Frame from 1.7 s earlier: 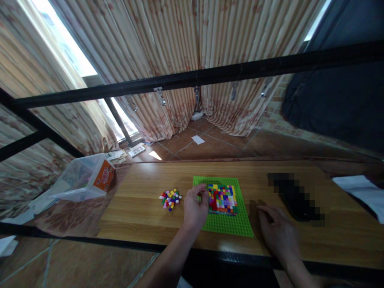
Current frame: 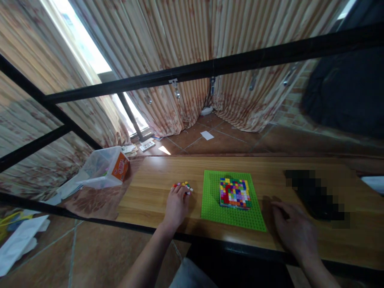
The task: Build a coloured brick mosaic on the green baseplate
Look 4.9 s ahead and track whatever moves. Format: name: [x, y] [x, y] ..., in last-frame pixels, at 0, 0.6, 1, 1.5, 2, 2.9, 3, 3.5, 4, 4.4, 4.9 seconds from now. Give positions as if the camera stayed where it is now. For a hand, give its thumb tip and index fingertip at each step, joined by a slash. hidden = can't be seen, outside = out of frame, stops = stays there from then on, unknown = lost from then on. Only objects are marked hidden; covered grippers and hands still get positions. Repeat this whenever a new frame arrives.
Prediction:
small yellow brick: hidden [209, 186] [222, 182] [222, 183] [223, 183] hidden hidden hidden hidden hidden hidden
small white brick: hidden hidden hidden hidden hidden hidden hidden [190, 190] [195, 196] [256, 202] [248, 192]
left hand: [187, 194]/[191, 194] [206, 187]/[212, 188] [218, 186]/[223, 186] [224, 185]/[220, 176] [227, 185]/[225, 179] [172, 192]/[170, 185] [176, 200]/[169, 185] [192, 203]/[191, 182] [188, 198]/[191, 192] [190, 196]/[191, 191] [191, 195]/[191, 189]
right hand: [274, 206]/[271, 204] [274, 206]/[271, 204] [274, 206]/[270, 204] [274, 206]/[270, 204] [274, 206]/[271, 204] [278, 208]/[277, 207] [284, 205]/[283, 204] [194, 192]/[190, 190] [197, 198]/[193, 200] [255, 203]/[254, 199] [249, 193]/[248, 191]

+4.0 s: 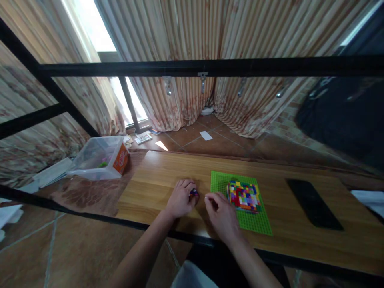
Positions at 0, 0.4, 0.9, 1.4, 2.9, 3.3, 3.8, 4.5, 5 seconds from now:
small white brick: [206, 196] [267, 206] [258, 196] [259, 195] hidden hidden hidden hidden hidden
left hand: [196, 197]/[199, 191] [198, 196]/[200, 191] [199, 195]/[200, 189] [199, 195]/[200, 188] [199, 196]/[200, 190] [199, 196]/[200, 190] [195, 198]/[200, 182] [195, 198]/[198, 196] [193, 198]/[196, 195]
right hand: [209, 199]/[204, 200] [267, 207]/[263, 203] [261, 197]/[257, 194] [259, 196]/[260, 194] [265, 191]/[266, 188] [247, 170]/[243, 170] [229, 171]/[229, 177] [202, 197]/[200, 199] [201, 197]/[198, 198]

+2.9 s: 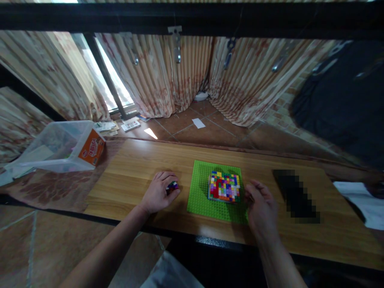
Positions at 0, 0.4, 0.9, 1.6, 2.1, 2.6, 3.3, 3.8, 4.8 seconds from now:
small pink brick: hidden hidden hidden [176, 190] [176, 190] [233, 200] [228, 191] hidden hidden
left hand: [178, 191]/[180, 184] [178, 191]/[180, 184] [174, 193]/[180, 176] [174, 193]/[177, 190] stops
right hand: [247, 185]/[250, 182] [230, 163]/[228, 163] [213, 163]/[213, 170] [180, 192]/[178, 194] [178, 193]/[175, 194] [235, 203]/[231, 197] [229, 192]/[229, 189] unknown

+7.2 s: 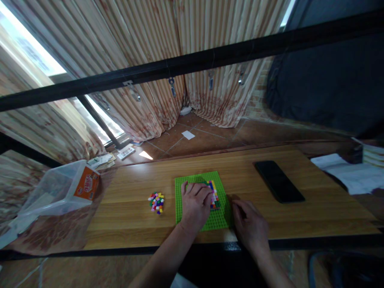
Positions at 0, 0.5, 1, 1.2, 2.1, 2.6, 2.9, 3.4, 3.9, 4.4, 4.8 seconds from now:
left hand: [212, 193]/[214, 194] [212, 198]/[216, 195] [209, 204]/[211, 193] [178, 214]/[179, 206] [161, 212]/[167, 211] [208, 194]/[211, 195] [207, 192]/[209, 190] [207, 191]/[208, 182] [202, 194]/[199, 183] [154, 221]/[158, 218] [161, 213]/[166, 211]
right hand: [235, 207]/[232, 204] [234, 210]/[228, 202] [228, 217]/[221, 210] [226, 219]/[222, 211] [226, 218]/[221, 210] [225, 217]/[219, 210] [225, 217]/[219, 209] [225, 217]/[219, 209] [225, 217]/[219, 209] [226, 218]/[222, 210] [226, 219]/[222, 211]

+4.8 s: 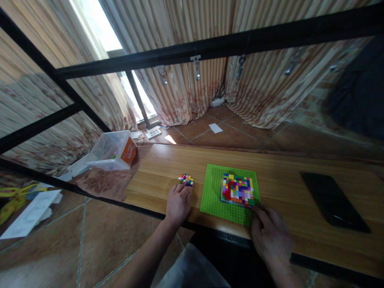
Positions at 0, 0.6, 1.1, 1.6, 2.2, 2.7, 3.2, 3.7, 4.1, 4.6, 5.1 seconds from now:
small yellow brick: [190, 189] [235, 185] [242, 182] hidden hidden hidden hidden hidden hidden hidden hidden
left hand: [190, 192]/[193, 191] [233, 187]/[239, 188] [241, 187]/[240, 185] [242, 187]/[242, 184] [238, 186]/[240, 184] [238, 195]/[243, 187] [239, 196]/[242, 188] [193, 195]/[196, 187] [181, 190]/[183, 186] [210, 189]/[214, 190] [237, 184]/[241, 188]

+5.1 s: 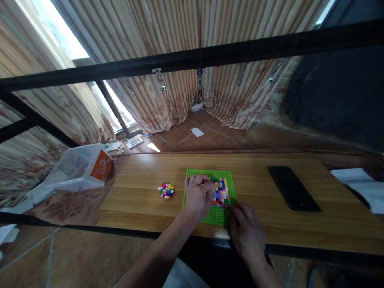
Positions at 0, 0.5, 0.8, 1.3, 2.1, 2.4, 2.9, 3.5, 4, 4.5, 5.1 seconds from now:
small white brick: [159, 188] [159, 188] [159, 188] [159, 188] [159, 189] [157, 190] [207, 188] hidden hidden hidden hidden
left hand: [213, 188]/[217, 190] [214, 188]/[211, 175] [216, 189]/[213, 179] [213, 189]/[207, 177] [159, 191]/[162, 192] [160, 191]/[160, 193] [205, 191]/[210, 193] [212, 190]/[213, 188] [207, 197]/[213, 189] [211, 199]/[214, 191] [173, 203]/[177, 194]

